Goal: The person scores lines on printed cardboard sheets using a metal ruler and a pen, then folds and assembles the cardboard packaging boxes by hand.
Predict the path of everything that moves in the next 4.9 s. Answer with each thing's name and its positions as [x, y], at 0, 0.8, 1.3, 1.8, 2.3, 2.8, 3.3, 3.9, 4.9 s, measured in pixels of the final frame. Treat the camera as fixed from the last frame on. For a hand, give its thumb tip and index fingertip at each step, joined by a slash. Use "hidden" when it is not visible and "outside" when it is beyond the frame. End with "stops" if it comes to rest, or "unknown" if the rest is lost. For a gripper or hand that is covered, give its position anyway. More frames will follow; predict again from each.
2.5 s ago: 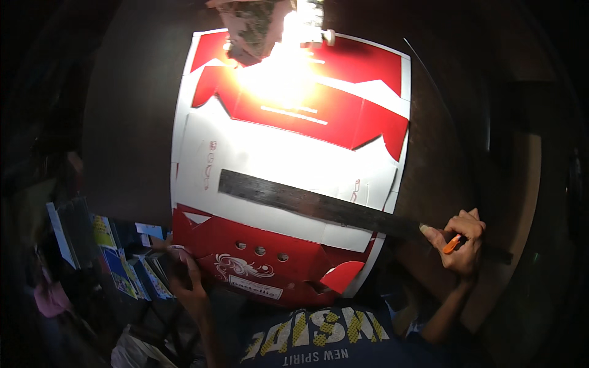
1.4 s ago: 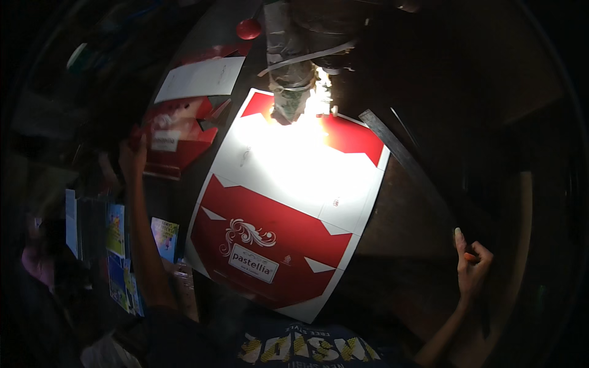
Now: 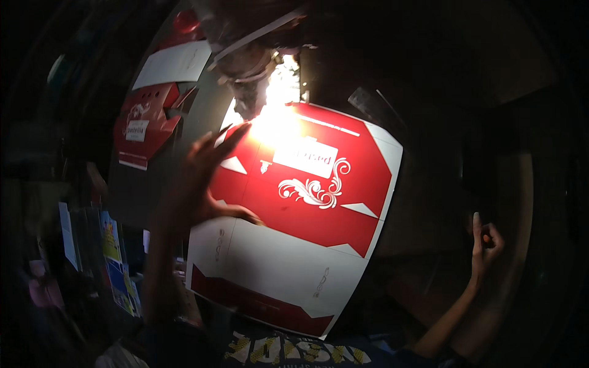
metal ruler: hidden [373, 229] [346, 227] [341, 230] [342, 233] [340, 234] [343, 235] [344, 226] [358, 224]
orange and white pen: [487, 239] [467, 236] [437, 256] [436, 257] [438, 258] [435, 256] [436, 256] [462, 238] [461, 191]
uncut red and white printed cardboard sheet: [293, 219] [330, 260] [326, 253] stops
left hand: [254, 234]/[250, 132] [275, 225]/[284, 205] [273, 231]/[286, 211] [279, 239]/[287, 218] [278, 240]/[285, 217] [278, 243]/[286, 218] [280, 244]/[287, 220] [267, 227]/[271, 209] [372, 276]/[379, 236]
right hand: [477, 221]/[479, 231] [434, 218]/[457, 215] [391, 244]/[406, 217] [395, 248]/[409, 222] [398, 251]/[410, 226] [398, 253]/[410, 228] [400, 253]/[412, 229] [420, 233]/[424, 223] [489, 175]/[453, 181]

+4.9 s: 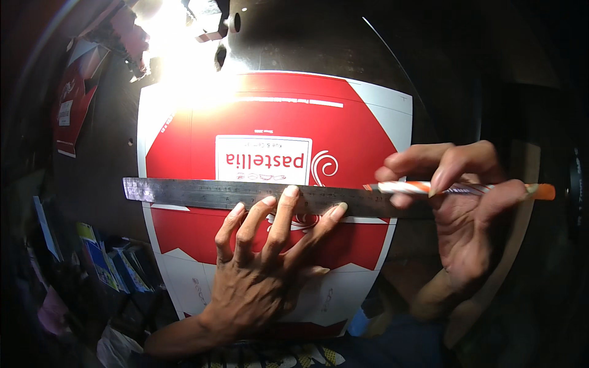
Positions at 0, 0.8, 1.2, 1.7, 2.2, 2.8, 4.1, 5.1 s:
metal ruler: [304, 199] [283, 196] [279, 189] [289, 195] [284, 196] [276, 199] [407, 162] [388, 198]
orange and white pen: [458, 190] [412, 128] [413, 119] [438, 148] [430, 161] [430, 150] [495, 228] [484, 219]
uncut red and white printed cardboard sheet: [267, 235] [267, 235] [267, 235] [267, 235] [267, 235] [267, 235] [241, 223] [246, 227]
right hand: [509, 183]/[445, 168] [355, 161]/[378, 135] [364, 150]/[381, 128] [386, 164]/[401, 144] [368, 185]/[392, 162] [390, 174]/[399, 159] [481, 210]/[488, 225] [452, 204]/[472, 217]

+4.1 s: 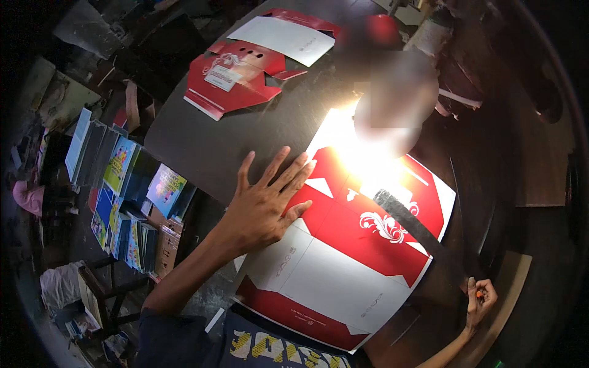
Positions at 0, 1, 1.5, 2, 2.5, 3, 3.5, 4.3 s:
metal ruler: [431, 244] [439, 244] [456, 224] [434, 211] [425, 214] [413, 244] [421, 242] [423, 242]
orange and white pen: [480, 294] [474, 281] [474, 280] [475, 282] [477, 282] [474, 277] stops
left hand: [303, 208]/[306, 167] [312, 240]/[327, 207] [307, 240]/[320, 207] [318, 247]/[330, 215] [318, 251]/[333, 217] [262, 367]/[316, 324] outside outside
right hand: [472, 281]/[476, 293] [455, 270]/[466, 280] [454, 270]/[465, 280] [458, 270]/[469, 280] stops

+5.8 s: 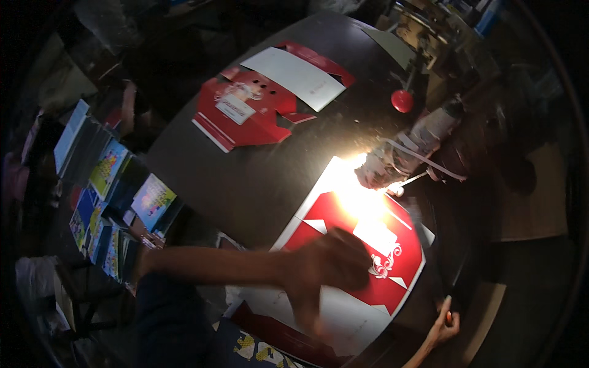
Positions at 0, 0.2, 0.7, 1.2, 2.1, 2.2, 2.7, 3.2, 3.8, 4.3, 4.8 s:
orange and white pen: [449, 318] [442, 315] [417, 302] [357, 293] [377, 247] [399, 249] [435, 219] [432, 225] stops
die-cut red and white box blank with three holes: [271, 86] [271, 86] [279, 86] [287, 172] [333, 198] [356, 201] [414, 169] [411, 172] [407, 174] [405, 179] [409, 179]
left hand: [306, 338]/[339, 290] [254, 128]/[223, 96] [248, 118]/[233, 86] [233, 260]/[196, 204] [296, 246]/[288, 233] [320, 242]/[311, 231] [333, 212]/[336, 197] [340, 246]/[356, 218] [342, 251]/[353, 222] [270, 223]/[275, 209] [279, 208]/[284, 202]
right hand: [450, 301]/[443, 313] [449, 305]/[448, 308] [412, 275]/[418, 273] [304, 310]/[357, 241] [340, 259]/[348, 247] [362, 258]/[368, 250] [415, 220]/[424, 219] [408, 226]/[416, 229] stops

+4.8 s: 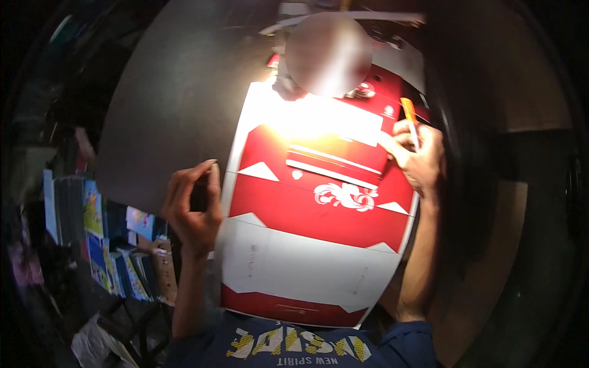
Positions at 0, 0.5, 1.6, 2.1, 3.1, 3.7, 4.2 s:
orange and white pen: [412, 126] [414, 124] [464, 205] [500, 177] [524, 278] [455, 179] [473, 162]
die-cut red and white box blank with three holes: [364, 75] [361, 70] [439, 104] [433, 109] [535, 152] [439, 97] [434, 93]
left hand: [210, 172]/[211, 163] [211, 175]/[210, 164] [202, 177]/[204, 168] [230, 193]/[225, 174] [376, 321]/[396, 260] [319, 143]/[324, 135] [309, 144]/[312, 132]
right hand: [380, 138]/[392, 137] [383, 137]/[395, 136] [482, 150]/[473, 136] [492, 187]/[487, 167] [526, 250]/[533, 244] [442, 169]/[444, 167] [456, 151]/[460, 152]

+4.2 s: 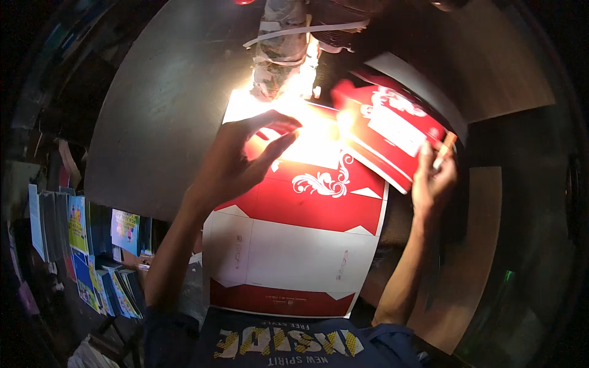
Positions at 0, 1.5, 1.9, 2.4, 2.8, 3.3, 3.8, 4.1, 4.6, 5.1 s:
orange and white pen: [444, 152] [377, 126] [383, 127] [385, 127] [397, 132] [393, 142] [375, 158] [367, 136] [451, 167] [449, 175]
die-cut red and white box blank with three holes: [405, 94] [324, 84] [317, 78] [297, 104] [283, 112] [295, 110] [317, 184] [366, 275] [381, 263] [391, 221]
uncut red and white printed cardboard sheet: [296, 204] [296, 204] [296, 204] [296, 204] [296, 204] [296, 204] [296, 204] [296, 204] [296, 204] [276, 200]
left hand: [291, 140]/[294, 130] [259, 138]/[256, 103] [248, 119]/[247, 107] [242, 182]/[239, 155] [196, 181]/[189, 172] [289, 228]/[282, 209] [201, 234]/[224, 224] [300, 305]/[310, 293] [225, 285]/[291, 255] [194, 229]/[159, 213]
right hand: [426, 142]/[431, 144] [348, 140]/[360, 133] [362, 125]/[367, 134] [371, 119]/[367, 142] [382, 128]/[389, 136] [368, 141]/[374, 146] [350, 186]/[357, 137] [357, 204]/[347, 125] [434, 207]/[423, 195] [427, 189]/[420, 186]

